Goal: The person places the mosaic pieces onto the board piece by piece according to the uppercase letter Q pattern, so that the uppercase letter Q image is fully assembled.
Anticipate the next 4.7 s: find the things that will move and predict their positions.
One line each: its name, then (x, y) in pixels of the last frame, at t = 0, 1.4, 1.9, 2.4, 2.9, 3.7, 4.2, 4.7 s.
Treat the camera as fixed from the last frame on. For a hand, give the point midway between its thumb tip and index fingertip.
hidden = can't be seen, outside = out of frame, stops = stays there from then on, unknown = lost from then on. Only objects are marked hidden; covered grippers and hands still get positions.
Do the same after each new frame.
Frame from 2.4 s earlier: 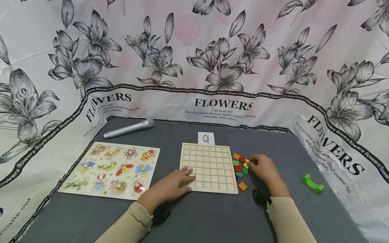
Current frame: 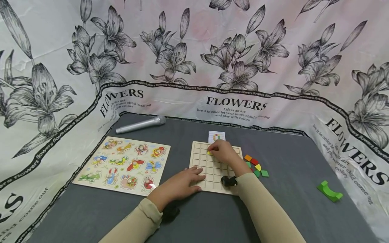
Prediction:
red square tile: (254, 161) (255, 159) (219, 150) (216, 151) stops
yellow quarter-circle tile: (258, 167) (258, 167) (258, 167) (258, 167) (258, 167) (256, 167) (257, 164) (226, 151)
right hand: (212, 151) (257, 160) (224, 148) (220, 149) (220, 150) (260, 168) (259, 163) (228, 148)

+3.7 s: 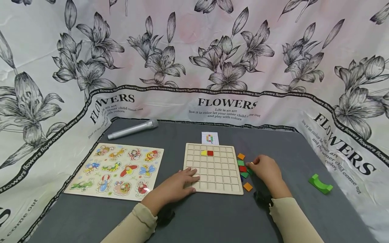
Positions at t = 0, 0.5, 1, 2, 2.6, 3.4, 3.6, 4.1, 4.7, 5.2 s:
yellow quarter-circle tile: (249, 165) (250, 162) (219, 151) (216, 153) stops
light green square tile: (259, 171) (259, 171) (259, 171) (259, 171) (259, 171) (259, 171) (259, 170) (227, 159) (217, 158) (217, 159)
right hand: (253, 165) (252, 160) (222, 147) (218, 151) (222, 151) (259, 170) (260, 170) (231, 156) (220, 157) (233, 152)

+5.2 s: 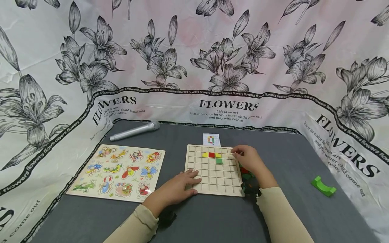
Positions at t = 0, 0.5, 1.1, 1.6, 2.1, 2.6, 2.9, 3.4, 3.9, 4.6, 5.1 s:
light green square tile: (242, 165) (242, 165) (237, 159) (219, 165) stops
orange square tile: (243, 158) (243, 158) (243, 158) (243, 158) (243, 158) (243, 158) (243, 158) (243, 158) (242, 158) (229, 155) (205, 158)
right hand: (234, 153) (244, 165) (240, 158) (223, 163) (223, 163) (223, 166) (235, 156) (253, 165) (247, 158) (231, 153) (208, 156)

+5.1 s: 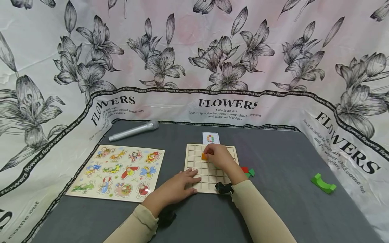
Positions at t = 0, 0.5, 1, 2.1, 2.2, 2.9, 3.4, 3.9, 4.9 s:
orange square tile: (249, 187) (249, 187) (249, 187) (236, 170) (227, 167) (205, 164) stops
right hand: (208, 155) (208, 158) (227, 158) (239, 169) (230, 166) (208, 162) (209, 164) (247, 163) (247, 169)

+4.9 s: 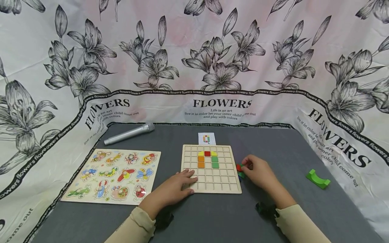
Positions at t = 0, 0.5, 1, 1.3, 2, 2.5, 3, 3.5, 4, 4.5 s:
dark green quarter-circle tile: (245, 167) (222, 169) (200, 171) stops
red square tile: (239, 168) (239, 168) (239, 168) (239, 168) (239, 168) (239, 168) (240, 167) (217, 165) (209, 169) (208, 172)
right hand: (243, 167) (205, 169) (202, 170) (201, 171) (204, 172) (231, 161) (240, 168) (220, 163) (211, 168) (211, 170)

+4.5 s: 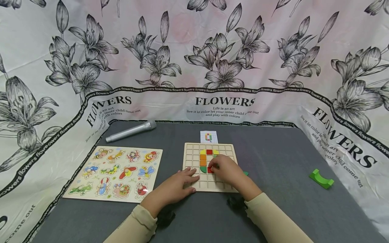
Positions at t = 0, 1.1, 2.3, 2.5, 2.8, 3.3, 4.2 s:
dark green quarter-circle tile: (246, 173) (243, 172) (219, 170) stops
small dark blue tile: (244, 178) (244, 178) (244, 178) (244, 178) (244, 178) (244, 178) (237, 168)
right hand: (213, 168) (247, 173) (224, 167) (222, 169) (227, 165) (245, 176) (239, 171)

